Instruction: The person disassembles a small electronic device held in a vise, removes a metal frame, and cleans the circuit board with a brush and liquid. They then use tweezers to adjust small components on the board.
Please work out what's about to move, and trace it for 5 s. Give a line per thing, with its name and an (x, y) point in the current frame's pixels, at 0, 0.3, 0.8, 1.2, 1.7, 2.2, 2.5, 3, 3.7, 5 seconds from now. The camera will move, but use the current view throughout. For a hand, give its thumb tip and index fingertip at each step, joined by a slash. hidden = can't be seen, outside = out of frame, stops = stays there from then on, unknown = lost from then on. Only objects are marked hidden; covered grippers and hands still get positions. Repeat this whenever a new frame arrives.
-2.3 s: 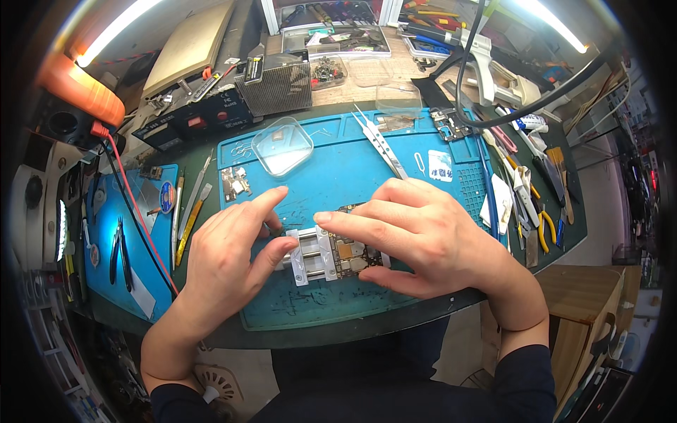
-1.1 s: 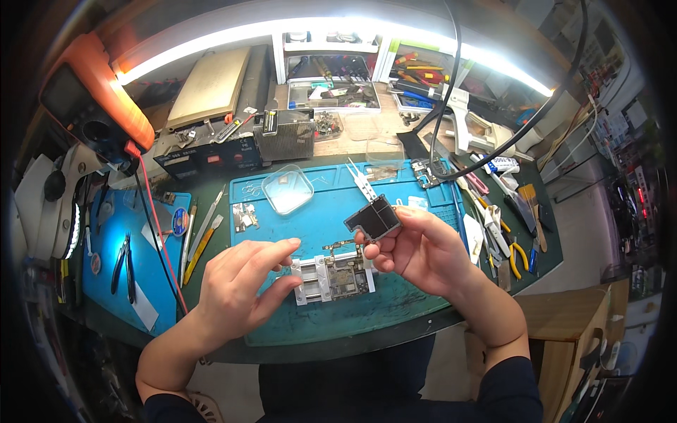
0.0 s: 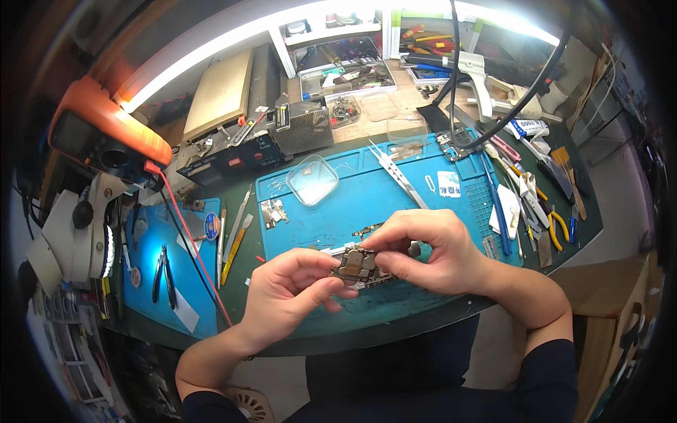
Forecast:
small square circuit board with dark shield: (358, 265) (358, 269) (359, 266) (358, 264) (382, 193) (378, 200) stops
phone motherboard with cutout frame: (370, 235) (370, 235) (370, 235) (370, 235) (370, 235) (370, 235) (380, 256) stops
silver circuit board vise: (341, 254) (341, 254) (341, 254) (341, 254) (341, 254) (362, 265) stops
left hand: (331, 287)/(337, 264) (336, 288)/(340, 266) (334, 286)/(337, 261) (333, 282)/(334, 261) (320, 270)/(320, 261) (348, 301)/(342, 234) (345, 299)/(344, 235) (347, 306)/(345, 237) stops
right hand: (379, 264)/(367, 247) (376, 264)/(366, 249) (377, 253)/(363, 248) (378, 257)/(362, 247) (401, 192)/(402, 187) (410, 196)/(395, 183) (412, 199)/(387, 185) (407, 206)/(383, 197) (408, 204)/(385, 196) (405, 202)/(391, 197)

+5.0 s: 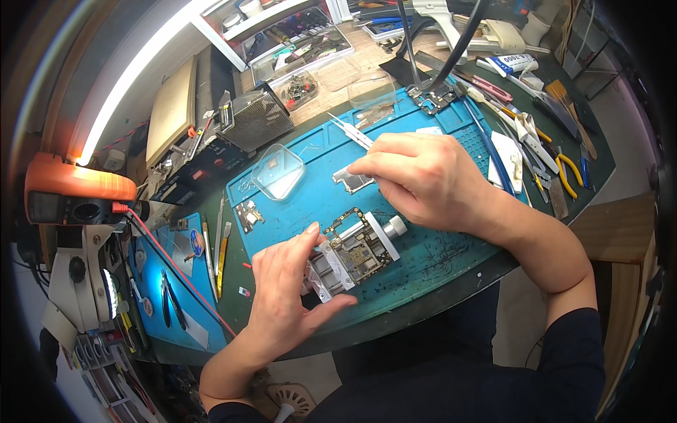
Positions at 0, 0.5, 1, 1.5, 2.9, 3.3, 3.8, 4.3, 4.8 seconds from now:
phone motherboard with cutout frame: (357, 246) (358, 246) (358, 243) (359, 249) (355, 248) (354, 248) (346, 253) (336, 229) (333, 254)
left hand: (347, 301)/(317, 225) (343, 299)/(316, 223) (344, 298)/(307, 217) (343, 299)/(320, 222) (363, 280)/(326, 202) (364, 275)/(322, 200) (364, 278)/(295, 210) (348, 282)/(268, 216) (340, 280)/(295, 227)
right hand: (384, 174)/(364, 171) (379, 177)/(366, 172) (378, 205)/(358, 194) (382, 215)/(357, 208) (405, 241)/(404, 222) (413, 237)/(404, 217) (376, 255)/(340, 194) (365, 218)/(346, 204) (360, 222)/(332, 215)

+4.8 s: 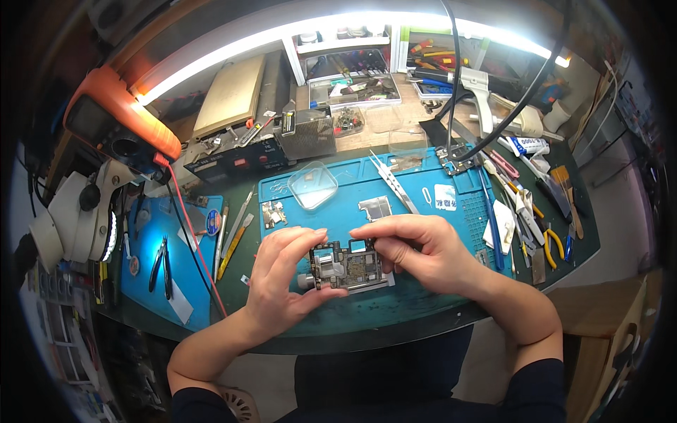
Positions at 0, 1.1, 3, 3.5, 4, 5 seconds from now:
right hand: (376, 245)/(354, 233) (374, 251)/(358, 247) stops

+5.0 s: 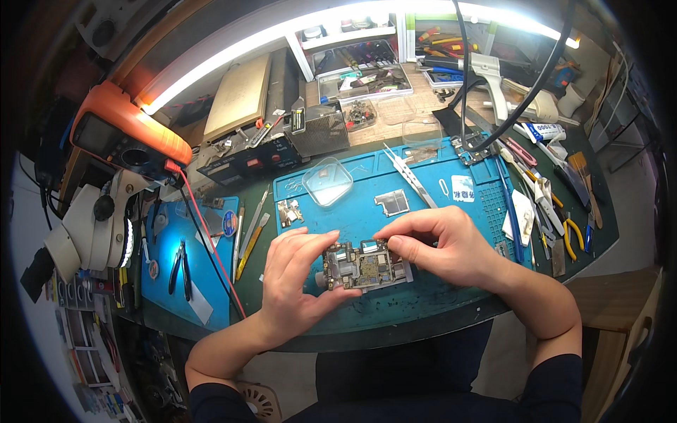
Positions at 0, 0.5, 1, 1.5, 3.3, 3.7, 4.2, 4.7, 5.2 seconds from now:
left hand: (356, 292)/(334, 236) (349, 280)/(327, 225) (340, 286)/(348, 279) (345, 282)/(349, 276) unknown
right hand: (390, 246)/(378, 242) (389, 256)/(381, 248) (394, 256)/(381, 246) (394, 247)/(374, 220) (392, 250)/(374, 231) stops

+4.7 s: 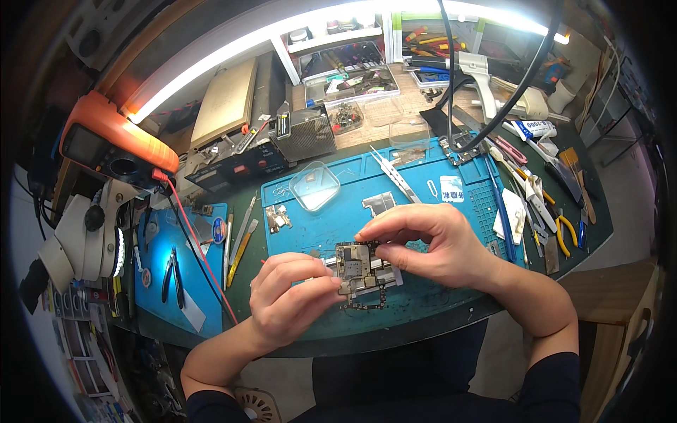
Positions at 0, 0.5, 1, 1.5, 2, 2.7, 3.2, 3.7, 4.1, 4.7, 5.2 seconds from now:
phone motherboard with cutout frame: (360, 272) (360, 271) (360, 270) (359, 268) (353, 270) (354, 286) (354, 286) (354, 287) (352, 277) (353, 262) (354, 263)

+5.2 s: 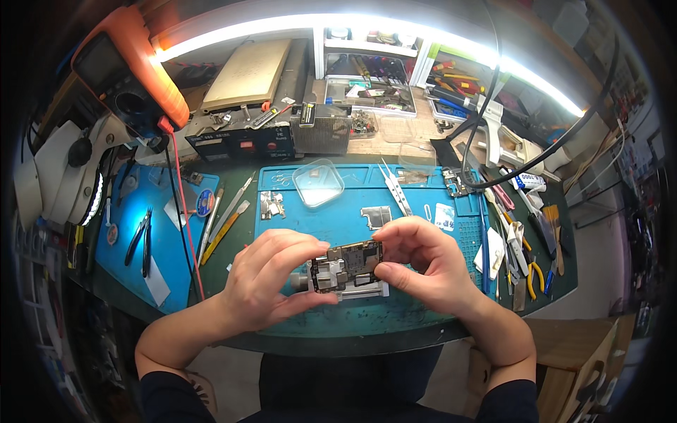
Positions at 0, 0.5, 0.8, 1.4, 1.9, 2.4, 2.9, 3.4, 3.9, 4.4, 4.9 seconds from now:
phone motherboard with cutout frame: (347, 266) (345, 268) (345, 268) (346, 267) (345, 268) (345, 267) (345, 268) (345, 273) (351, 286) stops
left hand: (332, 299)/(324, 246) (332, 305)/(323, 246) (332, 306)/(321, 246) (331, 305)/(321, 243) (332, 309)/(317, 244) (332, 304)/(318, 244) (330, 307)/(317, 243) (331, 310)/(319, 247) (334, 319)/(328, 261) (332, 314)/(325, 256) (333, 316)/(325, 256)
right hand: (379, 272)/(372, 239) (376, 272)/(368, 240) (378, 274)/(368, 240) (376, 272)/(366, 237) (377, 273)/(366, 237) (379, 272)/(368, 235) (378, 273)/(365, 234) (378, 269)/(362, 240) (374, 271)/(360, 266) (381, 260)/(364, 251) (380, 261)/(363, 256)

